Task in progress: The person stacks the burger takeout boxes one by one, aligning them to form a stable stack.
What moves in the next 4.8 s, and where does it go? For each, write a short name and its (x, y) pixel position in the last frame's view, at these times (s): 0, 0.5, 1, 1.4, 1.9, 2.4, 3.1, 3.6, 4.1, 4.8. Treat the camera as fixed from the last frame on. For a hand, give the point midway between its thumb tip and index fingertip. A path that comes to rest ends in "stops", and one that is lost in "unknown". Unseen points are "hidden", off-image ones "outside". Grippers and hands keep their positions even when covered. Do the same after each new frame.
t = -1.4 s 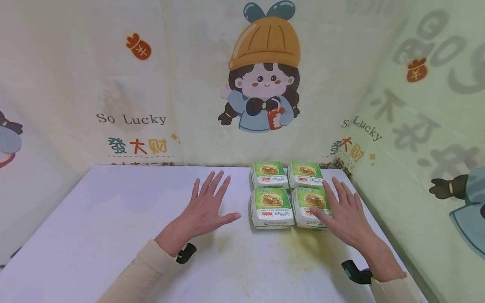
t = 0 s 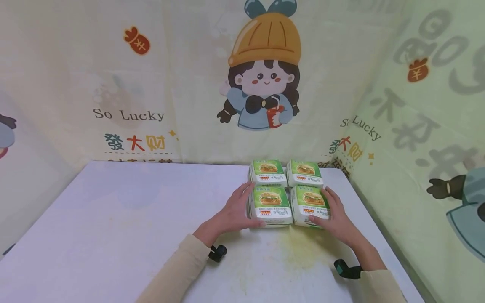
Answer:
green and white burger box: (271, 205) (271, 205) (271, 205) (270, 206) (263, 208) (251, 211) (234, 214) (237, 218) (238, 223) (238, 225)
left hand: (260, 203) (261, 206) (262, 205) (261, 206) (254, 207) (241, 211) (224, 213) (226, 218) (227, 221) (229, 223)

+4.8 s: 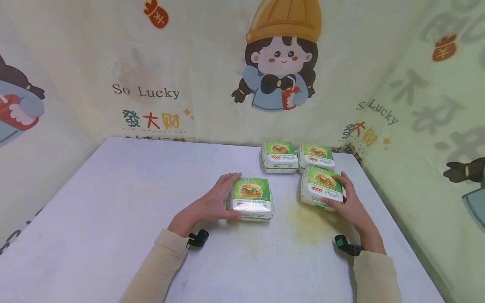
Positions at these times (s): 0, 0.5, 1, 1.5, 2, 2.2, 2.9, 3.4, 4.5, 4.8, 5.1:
green and white burger box: (251, 199) (251, 198) (252, 199) (253, 199) (252, 200) (252, 200) (252, 200) (251, 200) (251, 210) (251, 211) (252, 216)
green and white burger box: (322, 188) (323, 188) (321, 189) (319, 189) (317, 185) (310, 181) (288, 172) (276, 178) (256, 186) stops
left hand: (241, 196) (240, 194) (240, 195) (240, 196) (239, 196) (238, 195) (240, 195) (240, 194) (240, 195) (239, 193) (237, 187)
right hand: (332, 188) (335, 185) (335, 186) (334, 187) (330, 183) (324, 178) (302, 171) (289, 174) (268, 183) (266, 187) (266, 187)

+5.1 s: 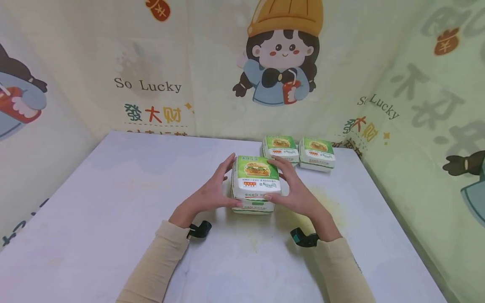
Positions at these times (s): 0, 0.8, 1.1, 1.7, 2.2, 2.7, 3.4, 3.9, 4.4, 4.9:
green and white burger box: (281, 150) (281, 150) (281, 150) (281, 150) (279, 148) (276, 148) (272, 149) (272, 148) (276, 140) (279, 131)
right hand: (267, 180) (270, 177) (286, 164) (286, 152) (282, 151) (281, 153) (280, 152) (280, 151) (285, 141) (291, 133)

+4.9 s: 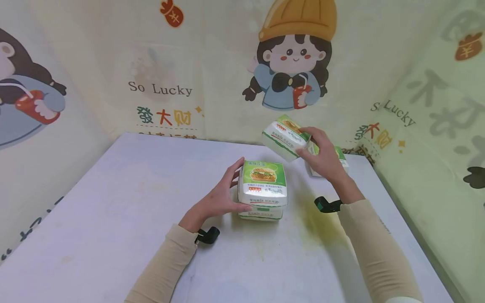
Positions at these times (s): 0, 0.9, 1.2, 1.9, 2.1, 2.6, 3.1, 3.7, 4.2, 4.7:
green and white burger box: (263, 183) (263, 184) (262, 185) (263, 194) (262, 196) stops
green and white burger box: (286, 138) (280, 144) (275, 149) (269, 165) stops
left hand: (247, 184) (248, 182) (247, 179) (247, 179) (248, 180) (248, 181) (247, 180) (243, 176) (239, 166) (244, 161)
right hand: (300, 139) (297, 147) (292, 151) (286, 166) (285, 170) (283, 172) (284, 166) unknown

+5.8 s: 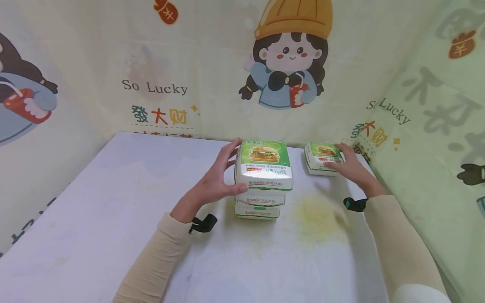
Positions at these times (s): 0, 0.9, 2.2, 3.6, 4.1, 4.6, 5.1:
green and white burger box: (324, 158) (322, 161) (317, 161) (319, 139) (320, 130) (320, 132) (315, 129)
right hand: (331, 152) (325, 160) (328, 158) (335, 132) (334, 124) (334, 123) (330, 121)

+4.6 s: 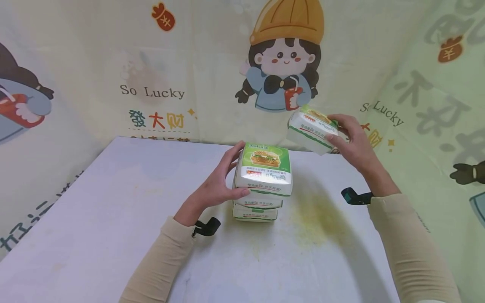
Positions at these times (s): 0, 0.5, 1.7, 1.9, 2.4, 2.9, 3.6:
green and white burger box: (314, 130) (310, 126) (295, 123) (292, 125) (280, 131) (273, 136) (270, 138)
right hand: (328, 123) (324, 120) (311, 117) (307, 119) (296, 125) (290, 132) (287, 136)

